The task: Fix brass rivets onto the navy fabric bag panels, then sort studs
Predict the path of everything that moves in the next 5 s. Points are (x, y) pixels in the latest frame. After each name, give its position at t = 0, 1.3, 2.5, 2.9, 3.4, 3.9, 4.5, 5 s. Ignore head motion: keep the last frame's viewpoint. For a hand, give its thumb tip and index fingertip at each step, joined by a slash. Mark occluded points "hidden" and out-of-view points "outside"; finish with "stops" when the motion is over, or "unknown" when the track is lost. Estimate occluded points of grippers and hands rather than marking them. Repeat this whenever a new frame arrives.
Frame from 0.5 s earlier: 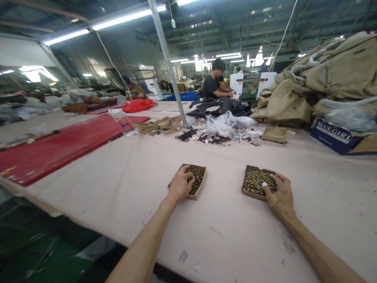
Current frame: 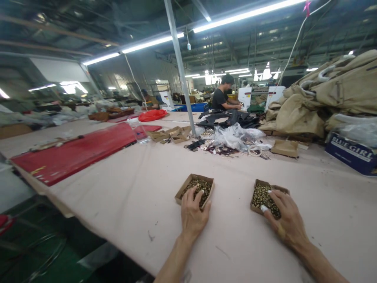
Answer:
cardboard tray of brass rivets: (196, 191) (201, 180) stops
cardboard tray of brass stud caps: (269, 199) (266, 202) (262, 195) (268, 198) stops
handful of brass stud caps: hidden hidden hidden hidden hidden (267, 178) (271, 183) (268, 206)
left hand: (207, 200)/(204, 192) (210, 192)/(205, 179) (179, 212)/(178, 211) (179, 211)/(178, 212) (183, 208)/(182, 208) (184, 206)/(183, 206) (185, 206)/(184, 207) (186, 207)/(186, 208)
right hand: (267, 210)/(270, 194) (266, 210)/(272, 194) (259, 190)/(258, 179) (257, 192)/(255, 187) (260, 177)/(266, 182) (262, 170)/(266, 175) (264, 171)/(266, 175) (263, 194)/(266, 200)

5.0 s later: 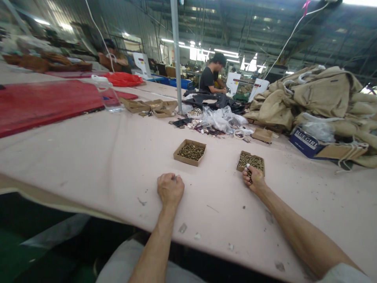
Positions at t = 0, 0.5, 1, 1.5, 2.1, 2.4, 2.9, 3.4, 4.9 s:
handful of brass stud caps: (249, 175) (243, 192) (243, 192) (239, 190) (213, 229) stops
handful of brass rivets: hidden hidden hidden hidden hidden hidden (188, 153) (188, 160) (183, 190)
left hand: (178, 176)/(177, 177) (180, 178)/(179, 178) (183, 180)/(181, 181) (180, 179)/(179, 182) (172, 187)/(173, 190) (171, 188)/(172, 191) (170, 188)/(170, 191) (171, 188)/(172, 191) (169, 190)/(170, 184)

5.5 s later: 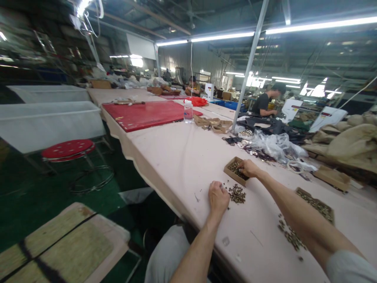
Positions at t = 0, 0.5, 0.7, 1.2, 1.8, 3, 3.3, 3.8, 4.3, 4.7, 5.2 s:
left hand: (221, 190)/(224, 188) (222, 190)/(225, 189) (222, 190)/(225, 188) (222, 191)/(225, 189) (224, 185)/(225, 182) (226, 184)/(226, 181) (225, 185)/(226, 182) (224, 189)/(226, 187) (223, 190)/(226, 188) (224, 190)/(226, 188) (237, 188)/(230, 178)
right hand: (242, 172)/(239, 172) (243, 171)/(241, 170) (239, 183)/(238, 185) (244, 185)/(239, 183) (313, 205)/(306, 198) (308, 221)/(301, 218) (309, 220)/(306, 223) (268, 197)/(263, 195) (250, 190)/(243, 188) (249, 193)/(240, 190) (284, 216)/(278, 201)

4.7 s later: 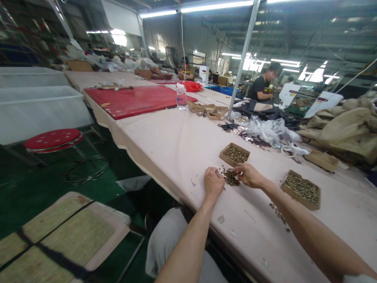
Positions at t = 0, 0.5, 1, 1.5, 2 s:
cardboard tray of brass rivets: (235, 155) (235, 155) (235, 155) (244, 146) (261, 140)
cardboard tray of brass stud caps: (302, 189) (302, 189) (302, 189) (302, 180) (306, 176)
left hand: (217, 175)/(220, 173) (231, 172)/(223, 163) (237, 163)/(224, 153) (242, 153)/(238, 146) (289, 173)/(288, 171)
right hand: (242, 177)/(233, 175) (274, 196)/(268, 182) (324, 201)/(330, 191) (316, 200)/(318, 193) (319, 197)/(324, 191)

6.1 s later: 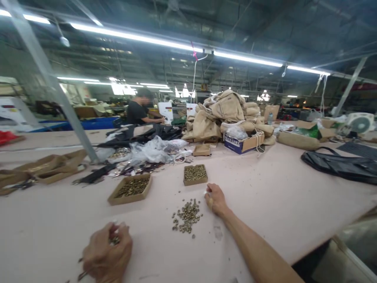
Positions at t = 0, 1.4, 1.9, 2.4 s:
handful of brass rivets: (113, 238) outside (75, 281) (75, 281)
left hand: (122, 228)/(111, 225) (90, 271)/(93, 263) (94, 256)/(91, 251) (93, 257)/(91, 251)

